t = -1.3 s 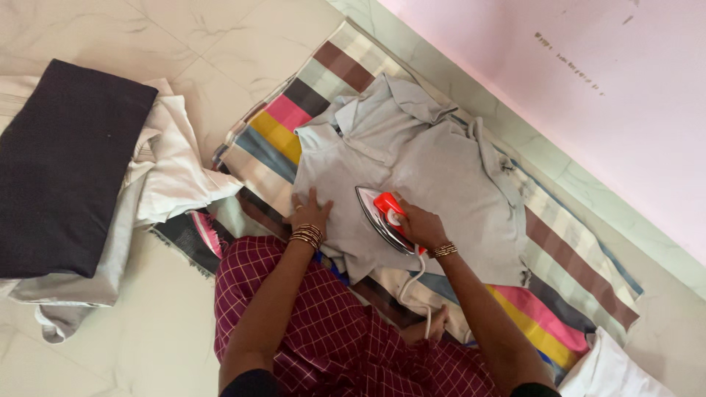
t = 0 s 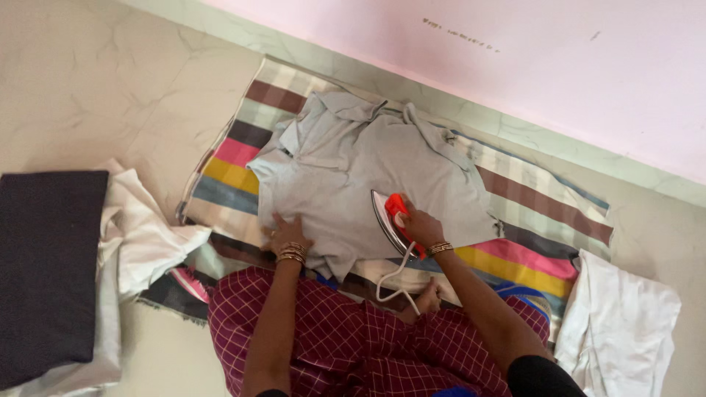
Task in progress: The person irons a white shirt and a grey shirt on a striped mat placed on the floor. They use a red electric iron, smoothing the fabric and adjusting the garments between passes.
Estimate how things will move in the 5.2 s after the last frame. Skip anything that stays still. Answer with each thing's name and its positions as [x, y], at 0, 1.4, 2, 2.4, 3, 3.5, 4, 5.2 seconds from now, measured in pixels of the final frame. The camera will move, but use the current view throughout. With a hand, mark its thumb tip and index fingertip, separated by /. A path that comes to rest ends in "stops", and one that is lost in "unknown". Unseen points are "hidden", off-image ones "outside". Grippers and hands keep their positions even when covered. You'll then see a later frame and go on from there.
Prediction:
red electric iron: [397, 224] [476, 200] [471, 208] [524, 208] [539, 257] stops
light grey polo shirt: [370, 185] [370, 185] [370, 185] [370, 185] [370, 185] [370, 182] [389, 172] [434, 73]
left hand: [315, 240]/[298, 212] [358, 237]/[348, 215] [352, 234]/[344, 213] [349, 235]/[340, 213] [344, 257]/[334, 228] [315, 241]/[316, 225] [319, 216]/[324, 199] outside
right hand: [402, 214]/[405, 191] [470, 189]/[483, 173] [463, 202]/[475, 184] [516, 214]/[533, 204] [517, 279]/[520, 269] [522, 276]/[524, 272] [452, 202]/[455, 186] [639, 104]/[642, 88]

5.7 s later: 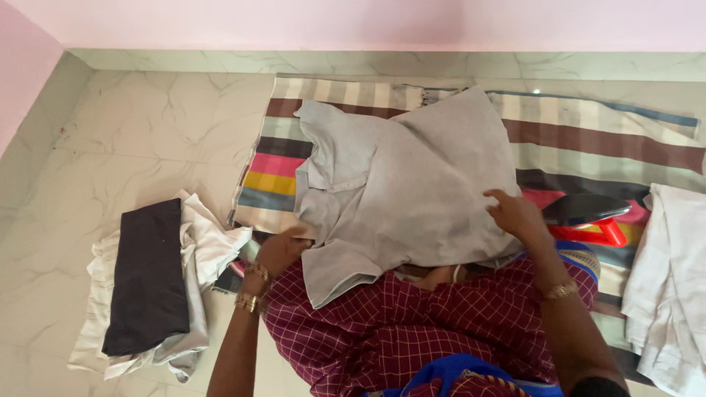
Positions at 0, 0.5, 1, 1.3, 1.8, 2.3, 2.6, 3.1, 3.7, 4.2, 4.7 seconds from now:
red electric iron: [586, 219] [586, 219] [586, 219] [586, 219] [586, 219] [586, 219] [586, 219] [586, 219] [586, 219] [548, 181] [371, 191]
light grey polo shirt: [406, 193] [403, 185] [408, 183] [404, 179] [397, 188] [407, 179] [402, 173] stops
left hand: [307, 245]/[301, 233] [324, 202]/[300, 193] [279, 230]/[271, 233] [280, 154]/[274, 156] [299, 119]/[293, 121] [291, 84]/[287, 83] [320, 153]/[301, 135] [333, 216]/[311, 200] [394, 251]/[394, 233] [366, 243]/[358, 233] [316, 196]/[305, 189]
right hand: [492, 211]/[491, 196] [446, 203]/[448, 197] [477, 93]/[494, 78] [435, 137]/[427, 137] [468, 101]/[475, 97] [515, 82]/[522, 78] [445, 141]/[455, 120] [461, 183]/[461, 169] [611, 245]/[617, 228] [548, 178]/[553, 167] [368, 180]/[372, 168]

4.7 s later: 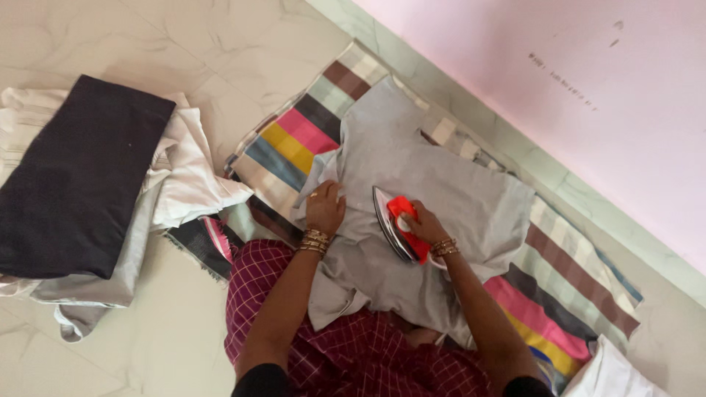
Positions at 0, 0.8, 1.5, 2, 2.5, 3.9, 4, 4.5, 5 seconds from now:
red electric iron: [399, 225] [479, 267] [492, 227] [528, 225] [478, 197] [421, 200] [420, 194] [404, 174] [396, 144]
left hand: [345, 199]/[340, 185] [359, 220]/[350, 193] [404, 243]/[404, 220] [404, 243]/[407, 221] [405, 242]/[406, 219] [405, 234]/[403, 216] [399, 235]/[398, 213] [366, 212]/[356, 189] [375, 214]/[366, 185]
right hand: [403, 214]/[408, 203] [491, 247]/[502, 250] [506, 216]/[511, 220] [544, 209]/[551, 216] [488, 181]/[495, 182] [424, 187]/[429, 173] [424, 180]/[430, 169] [405, 162]/[412, 149] [400, 125]/[408, 114]

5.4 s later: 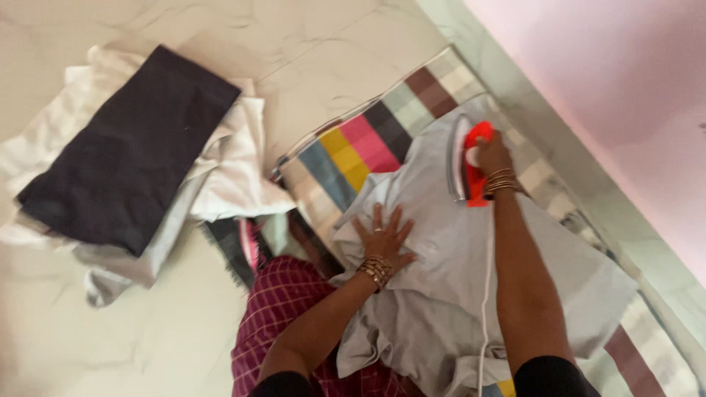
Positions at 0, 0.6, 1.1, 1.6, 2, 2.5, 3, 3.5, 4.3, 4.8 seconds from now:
red electric iron: [471, 161] [517, 271] [520, 290] [582, 329] [598, 338] [556, 322] [516, 256] [506, 203] [465, 166] [498, 176]
left hand: [417, 259]/[412, 221] [420, 259]/[415, 221] [437, 300]/[442, 268] [439, 296]/[445, 265] [438, 295]/[444, 265] [438, 291]/[443, 261] [444, 289]/[448, 259] [447, 287]/[452, 256] [451, 289]/[454, 257] [452, 291]/[455, 259]
right hand: [481, 139]/[494, 135] [528, 253]/[548, 250] [540, 276]/[552, 278] [612, 322]/[626, 326] [630, 328]/[640, 338] [572, 308]/[588, 303] [536, 242]/[552, 230] [514, 185]/[529, 174] [473, 145]/[483, 126] [510, 154]/[527, 142]

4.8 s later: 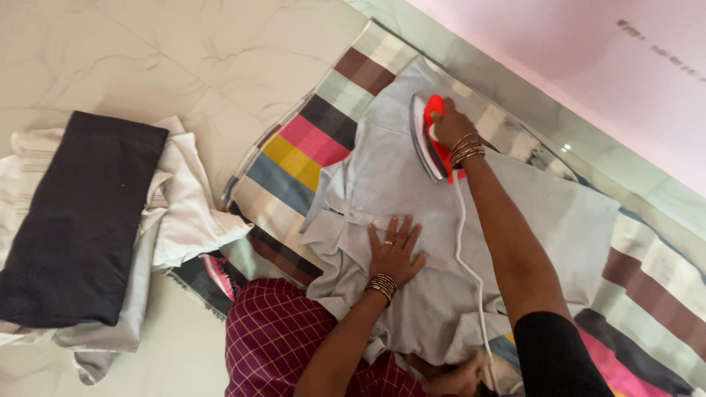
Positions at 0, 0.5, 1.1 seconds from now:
red electric iron: [435, 138] [539, 261] [620, 345]
right hand: [437, 115]/[449, 99] [548, 242]/[566, 231] [635, 336]/[659, 338]

